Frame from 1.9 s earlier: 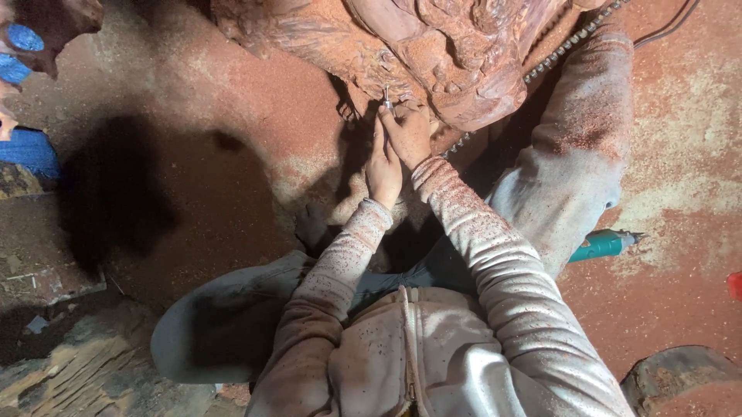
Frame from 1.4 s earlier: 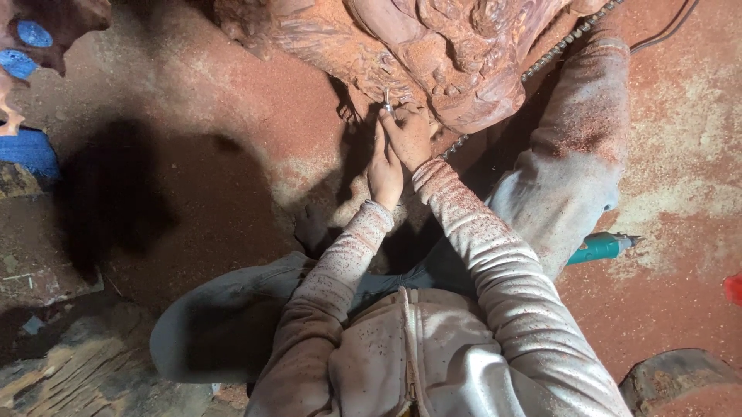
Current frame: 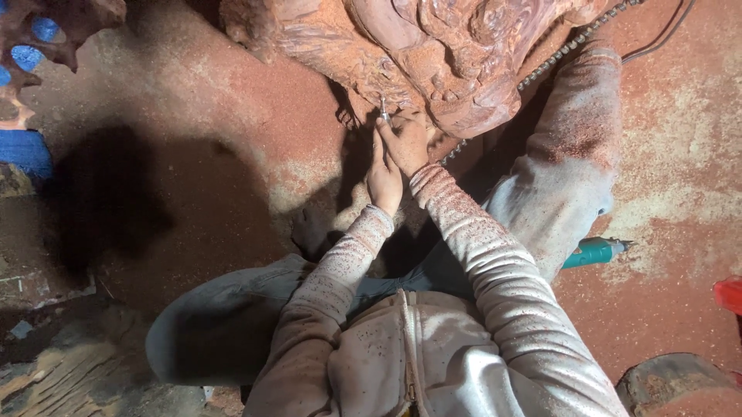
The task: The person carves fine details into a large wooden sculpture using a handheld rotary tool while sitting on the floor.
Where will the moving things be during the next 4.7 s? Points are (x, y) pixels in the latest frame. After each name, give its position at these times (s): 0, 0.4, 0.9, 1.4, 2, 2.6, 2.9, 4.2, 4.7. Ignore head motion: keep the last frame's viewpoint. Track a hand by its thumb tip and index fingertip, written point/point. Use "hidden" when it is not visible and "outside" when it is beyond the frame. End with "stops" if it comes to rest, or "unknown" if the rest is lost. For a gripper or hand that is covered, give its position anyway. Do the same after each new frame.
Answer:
slim rotary carving tool: (383, 117) (385, 117) (387, 116) (379, 112) (376, 111) (380, 109) (384, 112) (399, 111) (395, 111)
left hand: (392, 155)/(378, 129) (392, 156)/(378, 130) (395, 154)/(381, 130) (392, 148)/(374, 123) (391, 147)/(372, 122) (393, 149)/(375, 124) (399, 146)/(381, 121) (410, 149)/(395, 125) (407, 151)/(392, 127)
right hand: (381, 116)/(388, 136) (378, 115)/(388, 134) (381, 121)/(389, 138) (374, 114)/(383, 133) (371, 114)/(377, 127) (376, 113)/(382, 126) (380, 108)/(386, 123) (398, 109)/(406, 126) (397, 112)/(406, 129)

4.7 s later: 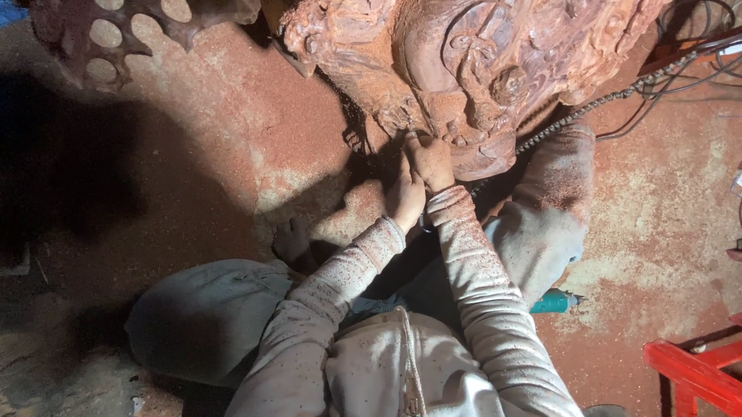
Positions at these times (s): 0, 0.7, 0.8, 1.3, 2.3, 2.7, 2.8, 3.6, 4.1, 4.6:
left hand: (419, 172)/(405, 147) (415, 167)/(407, 144) (411, 161)/(404, 141) (407, 164)/(403, 139) (397, 165)/(393, 144) (401, 170)/(394, 146) (399, 170)/(393, 147) (399, 178)/(389, 151) (401, 180)/(390, 154) (407, 179)/(395, 153)
right hand: (409, 136)/(411, 153) (411, 136)/(410, 153) (407, 136)/(405, 151) (407, 136)/(401, 150) (403, 136)/(400, 153) (401, 139)/(398, 154) (399, 140)/(397, 155) (394, 145)/(396, 160) stops

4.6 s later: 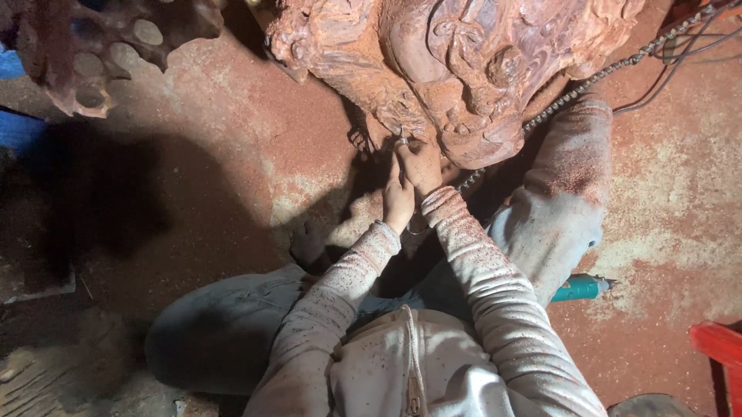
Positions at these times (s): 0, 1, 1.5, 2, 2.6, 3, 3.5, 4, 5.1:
slim rotary carving tool: (402, 141) (392, 139) (391, 137) (401, 142) (405, 143) (402, 142) (394, 141) (389, 136) (385, 136)
right hand: (398, 143)/(401, 157) (392, 140)/(393, 150) (387, 139)/(392, 143) (397, 143)/(400, 153) (402, 143)/(403, 159) (399, 141)/(398, 157) (386, 147)/(398, 153) (381, 141)/(397, 149) (380, 141)/(394, 148)

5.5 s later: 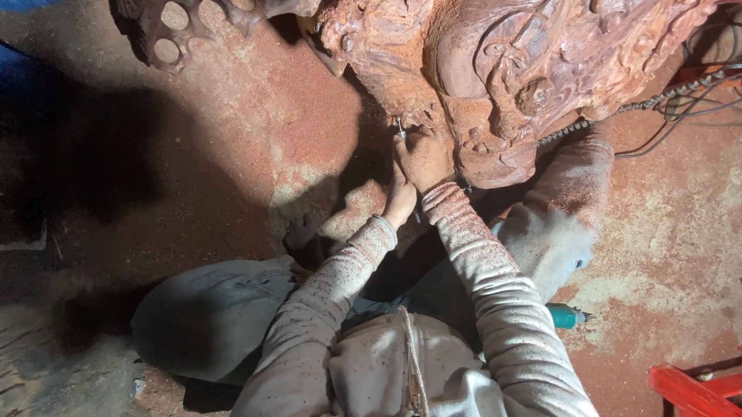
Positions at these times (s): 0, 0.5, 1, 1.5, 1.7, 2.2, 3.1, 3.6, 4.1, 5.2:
left hand: (411, 163)/(401, 142) (411, 172)/(399, 147) (412, 171)/(398, 147) (412, 174)/(399, 144) (412, 175)/(399, 147) (413, 170)/(398, 150) (415, 174)/(402, 156) (415, 176)/(403, 158) (411, 172)/(398, 149) (420, 170)/(398, 146)

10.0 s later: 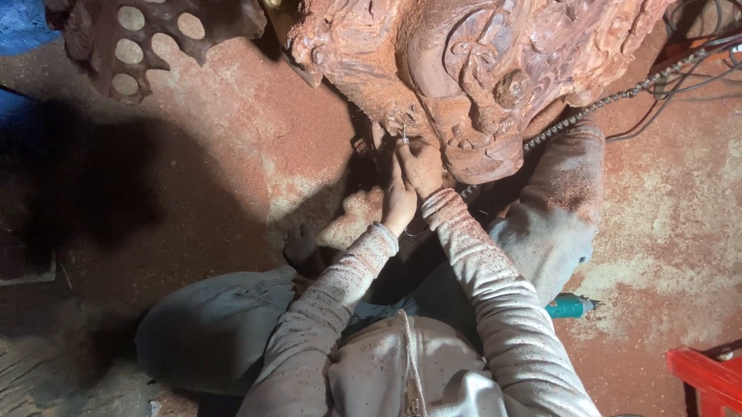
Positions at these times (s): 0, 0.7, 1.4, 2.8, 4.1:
slim rotary carving tool: (403, 140) (404, 143) (410, 140) (409, 137) (414, 128)
left hand: (410, 180)/(395, 154) (410, 181)/(396, 156) (413, 181)/(401, 154) (404, 168)/(397, 144) (406, 164)/(401, 137)
right hand: (400, 141)/(402, 152) (401, 144)/(403, 157) (406, 142)/(408, 155) (404, 138)/(407, 151) (409, 129)/(412, 146)

